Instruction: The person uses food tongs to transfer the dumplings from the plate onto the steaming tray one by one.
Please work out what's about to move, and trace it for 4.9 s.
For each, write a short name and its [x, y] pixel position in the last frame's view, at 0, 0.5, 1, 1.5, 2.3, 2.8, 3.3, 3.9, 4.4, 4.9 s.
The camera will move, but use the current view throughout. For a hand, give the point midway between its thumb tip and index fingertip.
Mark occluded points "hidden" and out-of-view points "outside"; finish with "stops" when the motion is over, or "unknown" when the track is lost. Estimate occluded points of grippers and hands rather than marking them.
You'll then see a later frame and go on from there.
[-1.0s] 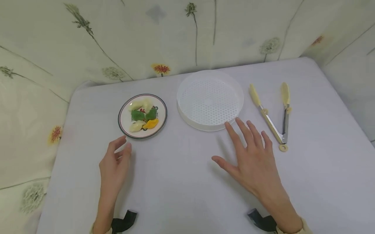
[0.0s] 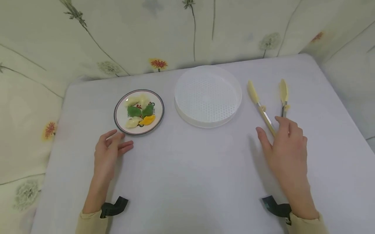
metal tongs with yellow tips: [265, 115] [265, 116] [265, 116] [265, 117] [265, 116] [269, 114] [270, 115] [275, 110] [251, 117] [216, 129]
right hand: [272, 126] [279, 126] [281, 126] [281, 126] [278, 128] [288, 116] [286, 121] [291, 116] [269, 118] [235, 127]

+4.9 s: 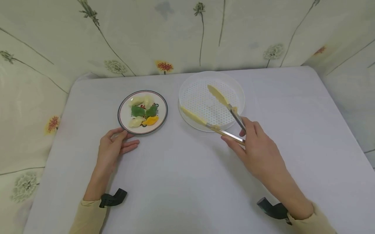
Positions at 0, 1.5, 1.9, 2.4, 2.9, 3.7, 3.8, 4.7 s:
metal tongs with yellow tips: [220, 131] [176, 135] [176, 133] [177, 133] [178, 132] [189, 124] [196, 121] [224, 121]
orange dumpling: [151, 121] [151, 121] [148, 122] [148, 122] [144, 122] [152, 109] [158, 105] [192, 103]
right hand: [238, 131] [194, 134] [193, 133] [193, 133] [193, 132] [206, 126] [211, 123] [238, 124]

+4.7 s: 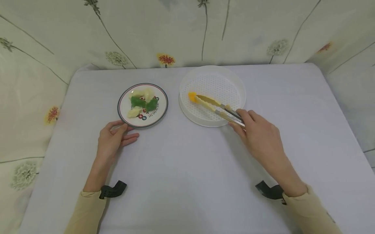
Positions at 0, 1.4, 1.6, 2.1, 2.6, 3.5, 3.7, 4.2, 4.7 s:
metal tongs with yellow tips: [226, 116] [210, 119] [204, 120] [181, 123] [174, 122] [174, 121] [174, 122] [188, 117] [220, 106]
green dumpling: [152, 105] [152, 105] [152, 105] [152, 105] [152, 105] [152, 107] [152, 107] [164, 98] [197, 84]
right hand: [239, 120] [227, 119] [222, 120] [200, 121] [191, 120] [191, 121] [191, 122] [206, 117] [236, 108]

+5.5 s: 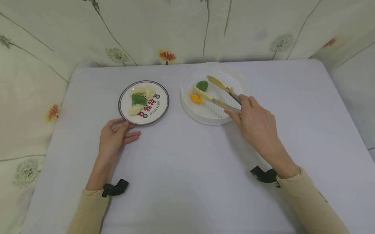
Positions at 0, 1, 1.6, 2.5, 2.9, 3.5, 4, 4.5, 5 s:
metal tongs with yellow tips: [221, 104] [166, 119] [160, 125] [160, 123] [161, 123] [190, 105] [236, 96] [241, 102] [239, 104]
white dumpling: [135, 110] [135, 110] [135, 110] [134, 113] [132, 111] [158, 88] [208, 73] [216, 81] [216, 88]
right hand: [239, 106] [184, 117] [176, 121] [176, 120] [177, 119] [207, 105] [251, 99] [257, 105] [256, 105]

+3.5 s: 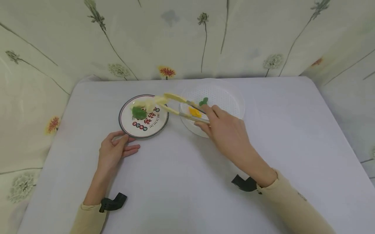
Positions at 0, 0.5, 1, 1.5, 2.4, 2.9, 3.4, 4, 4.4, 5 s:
metal tongs with yellow tips: [190, 117] [233, 109] [238, 114] [236, 116] [201, 120] [176, 121] [167, 117] [167, 118] [168, 118] [190, 116]
white dumpling: [159, 100] [206, 87] [214, 94] [214, 101] stops
white dumpling: [149, 107] [149, 107] [149, 107] [149, 107] [149, 107] [149, 107] [149, 107] [149, 105] [148, 106] [166, 100]
right hand: [206, 117] [247, 112] [253, 117] [252, 118] [219, 120] [194, 119] [185, 117] [184, 119] [184, 119] [205, 117]

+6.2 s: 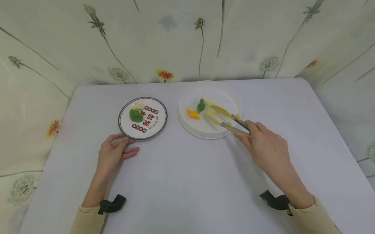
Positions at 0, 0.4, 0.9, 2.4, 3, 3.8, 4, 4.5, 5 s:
metal tongs with yellow tips: [231, 128] [231, 125] [187, 128] [155, 130] [168, 125] [210, 114] [208, 117] [206, 116] [185, 118]
green dumpling: [136, 115] [136, 115] [136, 115] [136, 116] [145, 108] [190, 94] [189, 99] [191, 102] [191, 102]
right hand: [246, 131] [245, 127] [205, 127] [171, 129] [185, 124] [224, 116] [223, 117] [221, 117] [200, 117]

